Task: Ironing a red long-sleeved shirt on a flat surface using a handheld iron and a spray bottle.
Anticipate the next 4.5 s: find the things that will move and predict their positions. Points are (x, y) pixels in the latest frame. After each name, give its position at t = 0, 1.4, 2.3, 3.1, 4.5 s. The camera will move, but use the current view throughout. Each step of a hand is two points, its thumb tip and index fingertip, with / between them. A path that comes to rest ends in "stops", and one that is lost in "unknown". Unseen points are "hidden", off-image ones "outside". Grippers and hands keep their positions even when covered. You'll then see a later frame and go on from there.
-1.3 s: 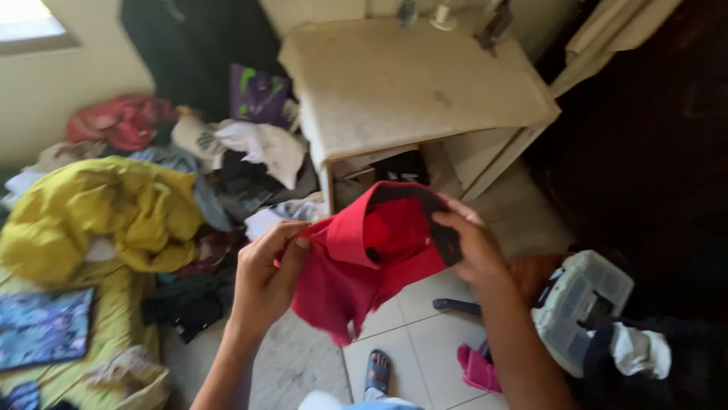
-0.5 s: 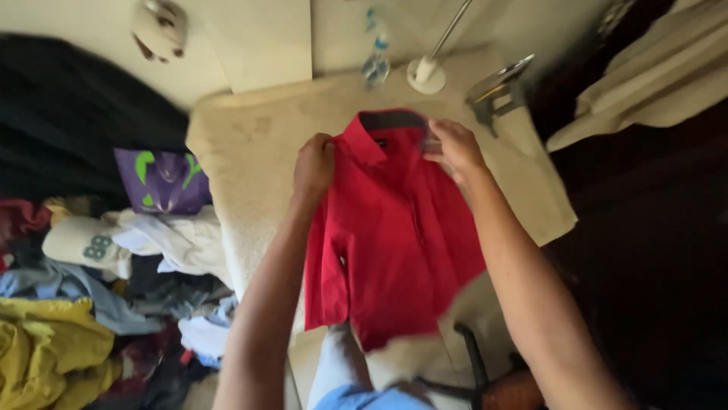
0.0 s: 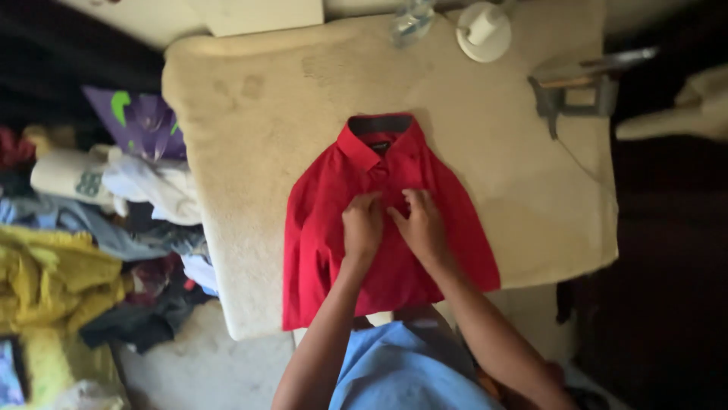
red long-sleeved shirt: (387, 233) (356, 267) (356, 263) (378, 255) outside
left hand: (373, 202)/(378, 192) (374, 215)/(377, 214) (369, 212)/(370, 213) (386, 155)/(364, 146) outside
right hand: (392, 207)/(402, 192) (387, 218)/(391, 212) (378, 217)/(380, 213) (461, 210)/(460, 212) (505, 380)/(517, 349)

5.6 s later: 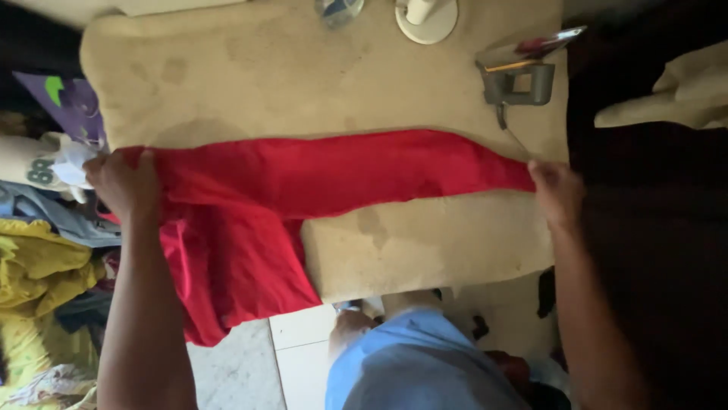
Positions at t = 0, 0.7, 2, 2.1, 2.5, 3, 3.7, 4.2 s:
red long-sleeved shirt: (279, 205) (277, 197) (268, 233) (271, 227) (287, 214) (296, 205) (308, 204) (295, 205)
left hand: (148, 155)/(126, 153) (223, 143)/(222, 128) (288, 317)/(280, 305) (274, 276)/(265, 251) (246, 168)/(246, 161) (248, 159)/(246, 150) (294, 163)/(290, 148) (277, 153)/(269, 150)
right hand: (531, 164)/(539, 166) (523, 172)/(535, 156) (525, 197)/(529, 191) (530, 194)/(534, 194) (524, 180)/(544, 171) (561, 169)/(559, 188) (520, 163)/(526, 153) (519, 165)/(531, 171)

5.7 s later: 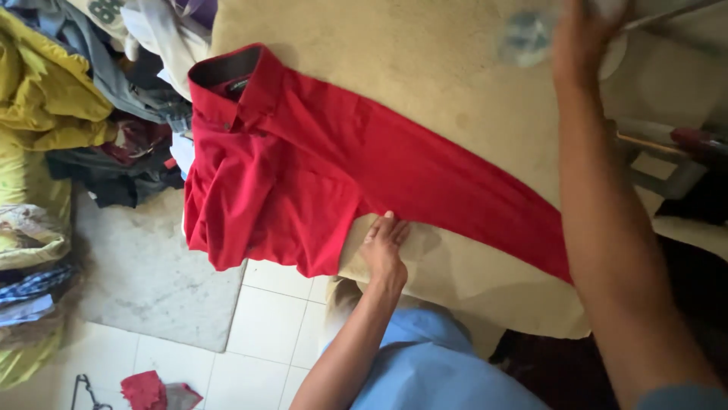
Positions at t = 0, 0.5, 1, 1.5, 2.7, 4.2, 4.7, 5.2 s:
clear spray bottle with blue nozzle: hidden (487, 298) (567, 395) (564, 166) (510, 51) stops
grey handheld iron: (662, 159) (662, 159) (662, 159) (662, 159) (673, 165) (499, 239) (551, 245) (468, 180)

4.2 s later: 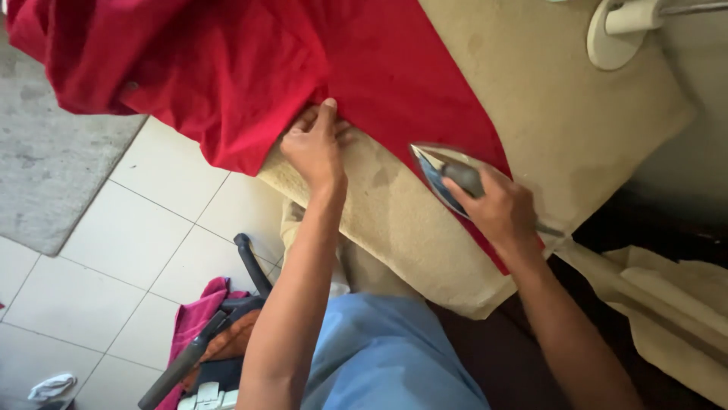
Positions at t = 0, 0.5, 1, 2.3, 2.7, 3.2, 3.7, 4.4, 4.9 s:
grey handheld iron: (457, 182) (502, 208) (456, 95) (411, 17) (388, 54) (387, 57) (403, 111) (400, 108) (400, 44)
right hand: (448, 180)/(476, 177) (492, 204)/(525, 209) (447, 85)/(487, 95) (397, 3)/(434, 15) (378, 52)/(419, 60) (377, 53)/(417, 59) (391, 110)/(422, 100) (388, 108)/(422, 105) (388, 41)/(431, 45)

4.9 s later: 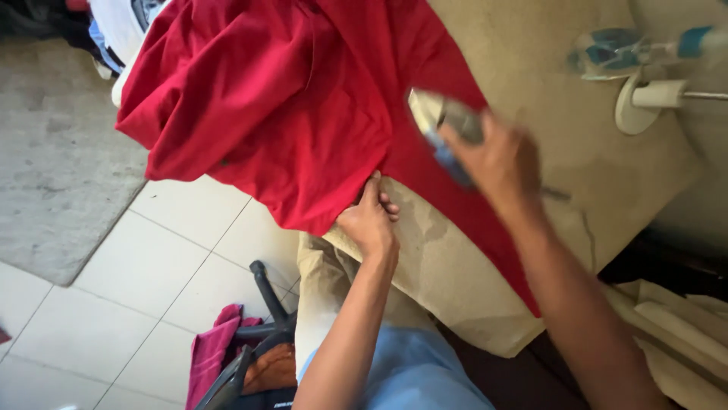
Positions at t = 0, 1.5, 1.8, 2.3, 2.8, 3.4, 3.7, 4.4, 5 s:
grey handheld iron: (450, 132) (546, 235) (537, 201) (493, 90) (532, 240) (485, 109) (448, 145) (493, 144) (547, 227)
left hand: (374, 172)/(377, 184) (453, 97)/(451, 50) (397, 190)/(391, 172) (374, 164)/(373, 167) (373, 159)/(369, 159) (362, 164)/(359, 160) (360, 166)/(360, 163) (441, 104)/(443, 61) (472, 103)/(473, 57)
right hand: (441, 131)/(479, 136) (531, 227)/(549, 246) (518, 194)/(542, 214) (466, 75)/(500, 83) (516, 238)/(539, 246) (453, 93)/(490, 100) (430, 150)/(465, 149) (447, 146)/(473, 150) (510, 223)/(533, 235)

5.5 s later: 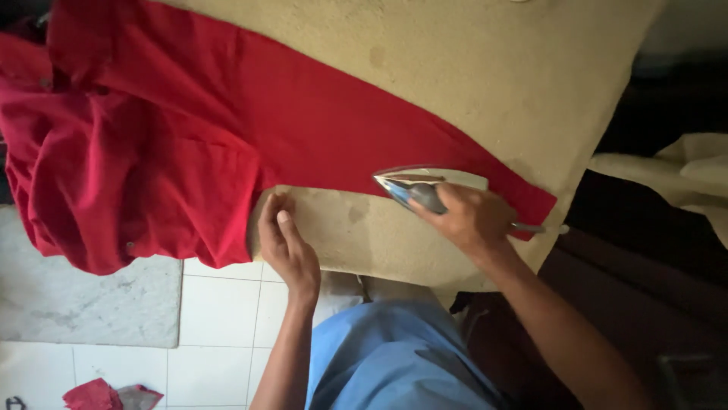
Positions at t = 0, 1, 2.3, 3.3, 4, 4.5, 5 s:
red long-sleeved shirt: (222, 137) (222, 137) (234, 169) (343, 268) outside (480, 406) (469, 167)
grey handheld iron: (427, 191) (610, 53) (609, 21) stops
left hand: (281, 212)/(273, 194) (449, 252)/(458, 224) (13, 139)/outside (80, 367)/(92, 338) outside (162, 380)/(154, 357) outside
right hand: (414, 202)/(443, 197) (727, 61)/(688, 59) (142, 69)/(158, 44) (441, 375)/(466, 366) unknown

